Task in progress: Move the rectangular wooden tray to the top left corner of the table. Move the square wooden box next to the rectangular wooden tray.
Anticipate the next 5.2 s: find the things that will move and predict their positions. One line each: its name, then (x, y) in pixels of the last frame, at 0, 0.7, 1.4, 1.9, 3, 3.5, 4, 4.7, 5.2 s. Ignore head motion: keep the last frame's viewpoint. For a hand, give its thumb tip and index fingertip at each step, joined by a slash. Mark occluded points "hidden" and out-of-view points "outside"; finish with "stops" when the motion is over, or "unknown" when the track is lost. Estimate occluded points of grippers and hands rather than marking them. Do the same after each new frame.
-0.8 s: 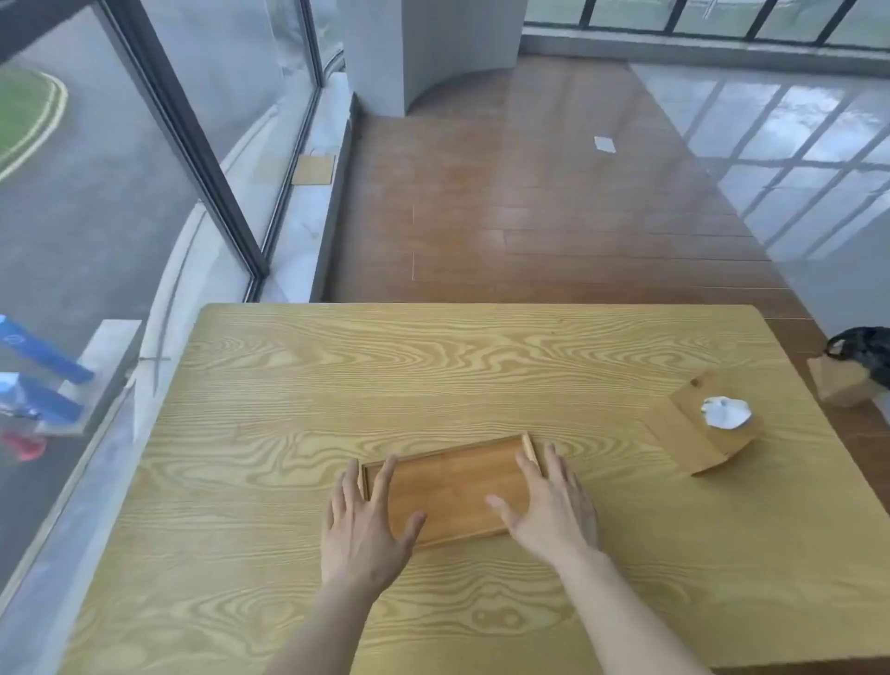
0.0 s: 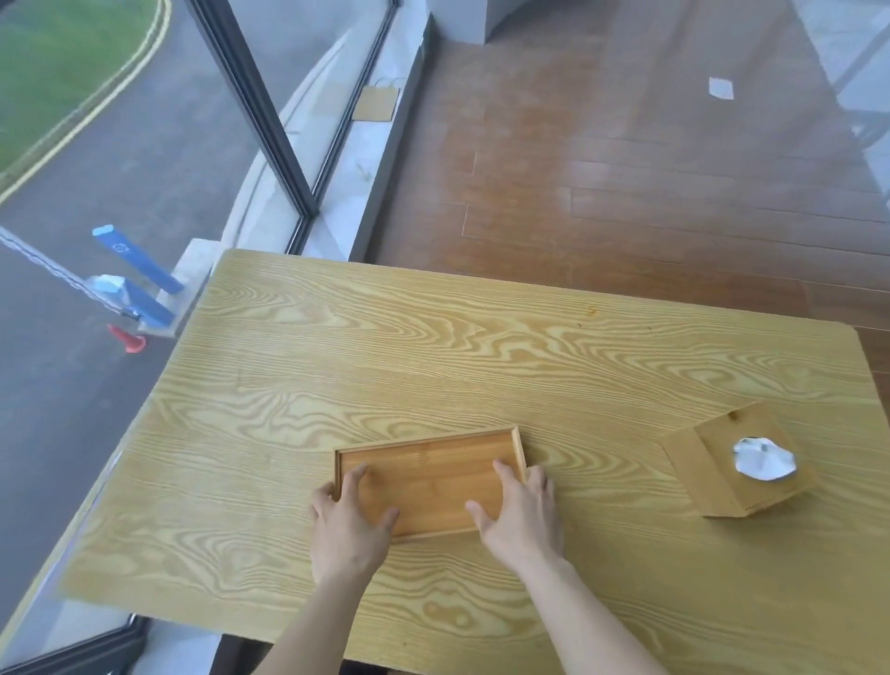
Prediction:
rectangular wooden tray: (432, 486) (241, 445) (184, 436) (194, 426) (194, 420) (192, 421) (198, 406) stops
left hand: (394, 507)/(363, 465) (198, 483)/(171, 468) (145, 494)/(117, 490) (193, 474)/(166, 443) (192, 463)/(155, 434) (189, 462)/(153, 433) (201, 440)/(166, 402) (416, 438)/(384, 368) (663, 471)/(623, 392)
right hand: (469, 500)/(500, 457) (265, 425)/(298, 399) (184, 414)/(199, 379) (212, 428)/(213, 387) (205, 417)/(202, 377) (193, 425)/(198, 376) (225, 426)/(256, 366) (452, 438)/(496, 373) (738, 481)/(781, 439)

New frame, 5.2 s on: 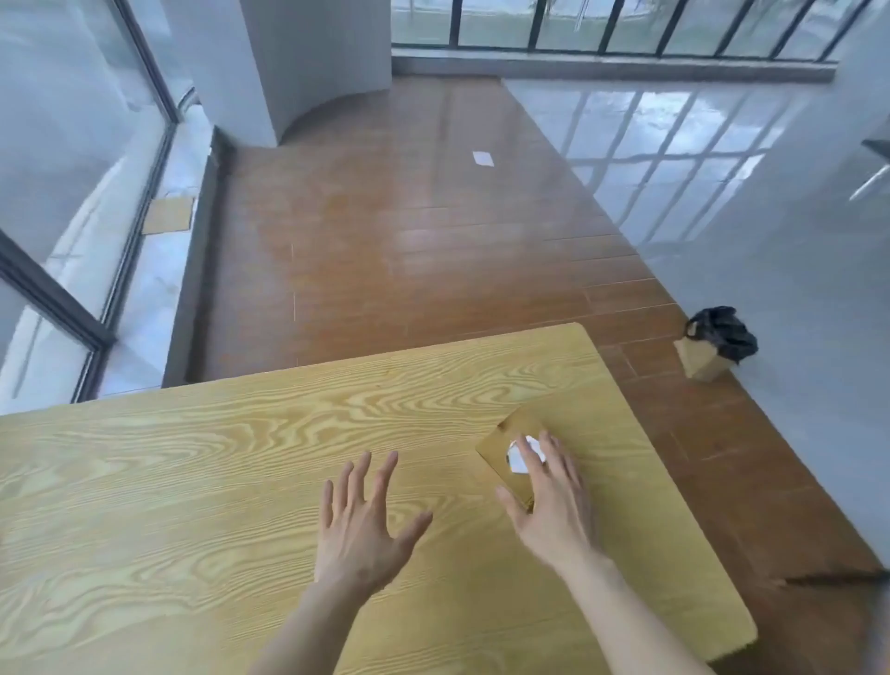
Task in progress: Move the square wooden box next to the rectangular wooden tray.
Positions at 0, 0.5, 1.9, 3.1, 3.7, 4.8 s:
square wooden tissue box: (519, 455) (519, 455) (440, 449) outside outside outside
left hand: (429, 505)/(391, 445) (504, 463)/(459, 442) (415, 463)/(400, 437) outside outside outside
right hand: (499, 486)/(523, 438) (557, 449)/(574, 423) (471, 447)/(480, 438) outside/(2, 469) outside outside

